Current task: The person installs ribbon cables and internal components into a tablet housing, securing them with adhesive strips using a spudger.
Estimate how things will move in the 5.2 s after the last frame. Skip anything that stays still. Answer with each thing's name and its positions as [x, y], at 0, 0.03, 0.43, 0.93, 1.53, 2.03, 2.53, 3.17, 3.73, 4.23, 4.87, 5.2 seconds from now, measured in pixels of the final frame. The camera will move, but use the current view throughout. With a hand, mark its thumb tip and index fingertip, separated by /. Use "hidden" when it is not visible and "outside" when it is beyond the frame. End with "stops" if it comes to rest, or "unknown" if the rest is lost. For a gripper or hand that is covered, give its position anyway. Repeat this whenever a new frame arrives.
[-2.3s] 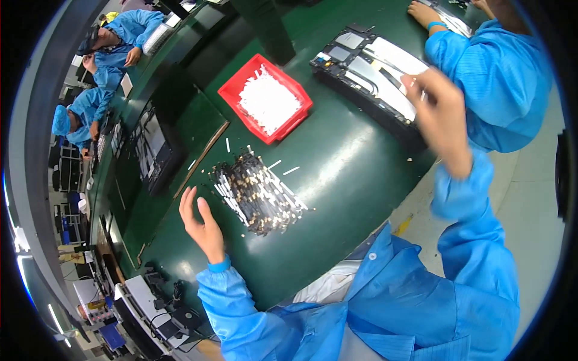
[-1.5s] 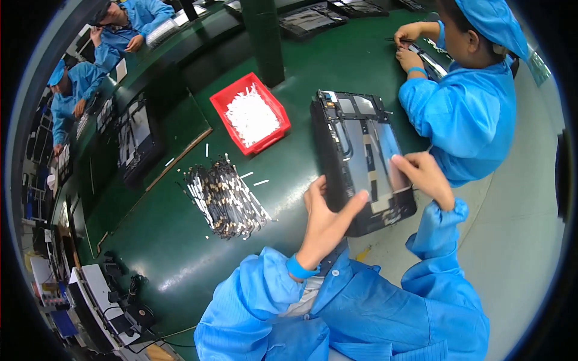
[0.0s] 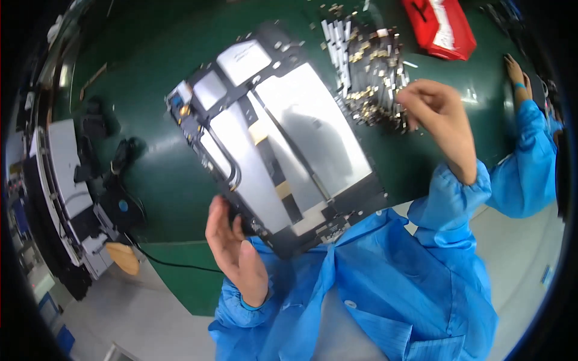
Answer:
thin black ribbon cable: hidden hidden [357, 188] [313, 159] [283, 144] [264, 151] [269, 191] [276, 242] [259, 224] [245, 207] [263, 185] [272, 174]
flat black spudger: hidden hidden hidden [294, 221] [294, 222] [290, 222] [287, 230] [312, 253] [477, 34] hidden hidden hidden
left hand: [242, 242]/[213, 203] [241, 251]/[217, 209] [282, 282]/[269, 230] [260, 237]/[253, 223] [266, 224]/[248, 212] [268, 229]/[256, 219] [270, 227]/[254, 219] [279, 251]/[269, 239] [259, 237]/[248, 238] [265, 197]/[253, 189] [260, 191]/[252, 182] [263, 163]/[258, 155]
right hand: [401, 95]/[399, 103] [408, 96]/[404, 104] [311, 224]/[315, 213] [295, 219]/[286, 212] [302, 225]/[291, 214] [300, 225]/[286, 212] [286, 237]/[273, 226] [281, 255]/[265, 236] [471, 30]/[469, 23] [310, 232]/[293, 213] stops

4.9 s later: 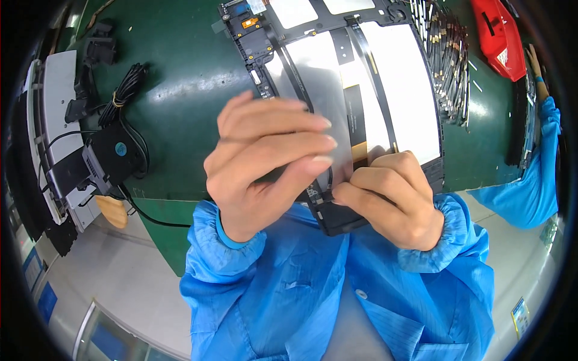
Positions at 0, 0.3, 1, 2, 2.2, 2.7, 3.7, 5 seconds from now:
black tablet housing with silver panel: [343, 101] [343, 101] [343, 101] [343, 101] [326, 93] outside hidden hidden
thin black ribbon cable: [321, 146] [333, 135] [336, 115] [332, 119] [332, 119] outside hidden hidden
flat black spudger: hidden hidden hidden hidden [444, 161] [494, 124] [465, 106] hidden
left hand: [323, 152]/[321, 139] [324, 120]/[325, 109] [328, 125]/[326, 99] [318, 116]/[319, 78] [288, 194]/[249, 136] outside [161, 138]/[189, 79] [432, 188]/[435, 168]
right hand: [361, 209]/[347, 186] [358, 208]/[348, 187] [355, 206]/[350, 190] [342, 251]/[344, 187] [397, 172]/[426, 97] [473, 103]/[470, 64] [458, 102]/[458, 102] [481, 107]/[479, 108]

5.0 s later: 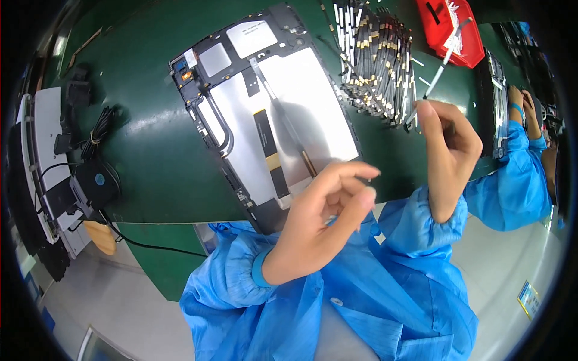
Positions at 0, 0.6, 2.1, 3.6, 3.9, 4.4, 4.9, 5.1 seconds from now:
thin black ribbon cable: [439, 74] [377, 182] [244, 129] hidden [214, 178] [225, 180] [262, 146] [260, 144]
flat black spudger: hidden [371, 226] [266, 197] hidden hidden [307, 194] hidden hidden
left hand: [366, 196]/[372, 174] [310, 243]/[328, 260] [247, 202]/[235, 187] [237, 195]/[230, 191] [236, 171]/[229, 165] [246, 179]/[237, 168] [250, 146]/[248, 138] [251, 144]/[249, 138]
right hand: [421, 101]/[421, 103] [326, 235]/[325, 226] [275, 199]/[269, 187] [471, 35]/[472, 32] [401, 115]/[396, 92] [293, 212]/[278, 193] stops

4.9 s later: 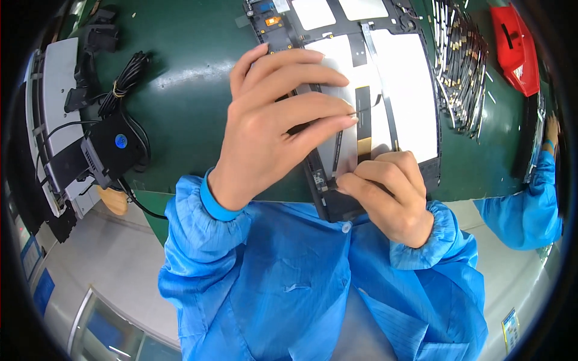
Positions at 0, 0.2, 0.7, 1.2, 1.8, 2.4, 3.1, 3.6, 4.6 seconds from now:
black tablet housing with taped cables: hidden hidden hidden hidden hidden [534, 134] [534, 134] [534, 134] [525, 173]
thin black ribbon cable: [343, 122] [341, 120] [340, 120] [340, 98] [340, 108] [314, 102] hidden hidden hidden
flat black spudger: hidden hidden hidden hidden hidden [446, 172] [465, 189] hidden hidden
left hand: [331, 120]/[334, 110] [330, 117]/[333, 110] [333, 116]/[330, 113] [340, 153]/[340, 106] [333, 123]/[335, 78] [315, 200]/[270, 144] unknown
right hand: [359, 199]/[349, 176] [359, 200]/[349, 178] [359, 198]/[349, 177] [355, 195]/[349, 180] [335, 245]/[339, 180] [411, 170]/[436, 116] [458, 163]/[464, 161] [545, 172]/[542, 167] [516, 204]/[510, 198]

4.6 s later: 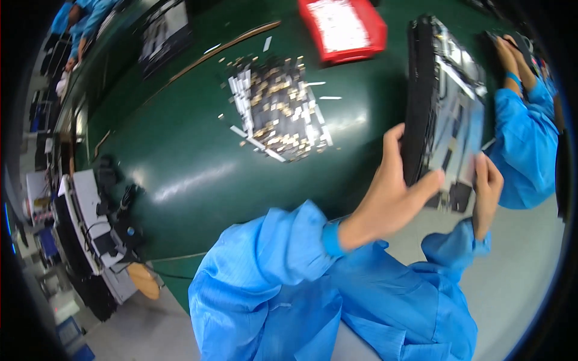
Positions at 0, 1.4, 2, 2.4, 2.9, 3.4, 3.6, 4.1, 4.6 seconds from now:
black tablet housing with taped cables: [452, 116] [179, 200] [128, 117] [134, 36] [147, 33] [150, 42] [150, 42] hidden hidden
black tablet housing with silver panel: hidden hidden [184, 194] [184, 194] [184, 194] [184, 194] [184, 194] [200, 201] [218, 200]
flat black spudger: hidden hidden [362, 194] [357, 198] [354, 195] [359, 195] [360, 192] [282, 161] [287, 154]
left hand: [434, 177]/[403, 127] [199, 268]/[165, 236] [145, 176]/[116, 155] [112, 78]/[111, 64] [129, 60]/[129, 56] [120, 152]/[116, 134] [175, 237]/[162, 220] [219, 253]/[194, 234] [228, 276]/[211, 255]
right hand: [476, 155]/[470, 154] [251, 205]/[247, 175] [349, 178]/[351, 178] [344, 183]/[346, 182] [341, 179]/[343, 179] [345, 178]/[347, 178] [345, 176]/[345, 175] [276, 162]/[284, 153] [287, 156]/[287, 147]

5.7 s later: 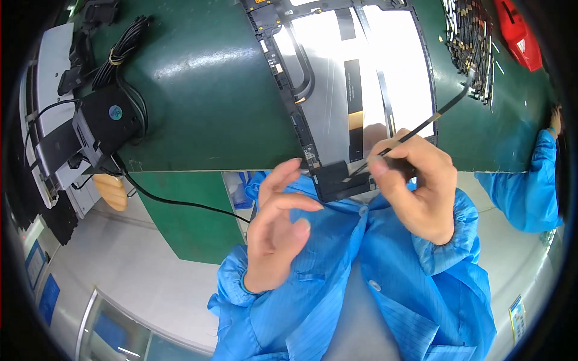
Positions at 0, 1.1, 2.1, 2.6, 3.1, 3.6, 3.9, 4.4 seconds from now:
thin black ribbon cable: [415, 132] [368, 87] [331, 83] [296, 212] [331, 193] [315, 219] [268, 180] [287, 137]
flat black spudger: [399, 166] [345, 158] [335, 157] [336, 179] [381, 183] [504, 83] [527, 53] [374, 160]
left hand: [306, 226]/[312, 189] [290, 162]/[290, 142] [303, 155]/[295, 137] [286, 187]/[285, 170] [319, 195]/[314, 171] [312, 159]/[319, 157] [305, 142]/[305, 133] [315, 127]/[316, 111]
right hand: [374, 168]/[378, 160] [350, 162]/[345, 150] [343, 159]/[339, 146] [316, 177]/[321, 162] [332, 181]/[331, 165] unknown

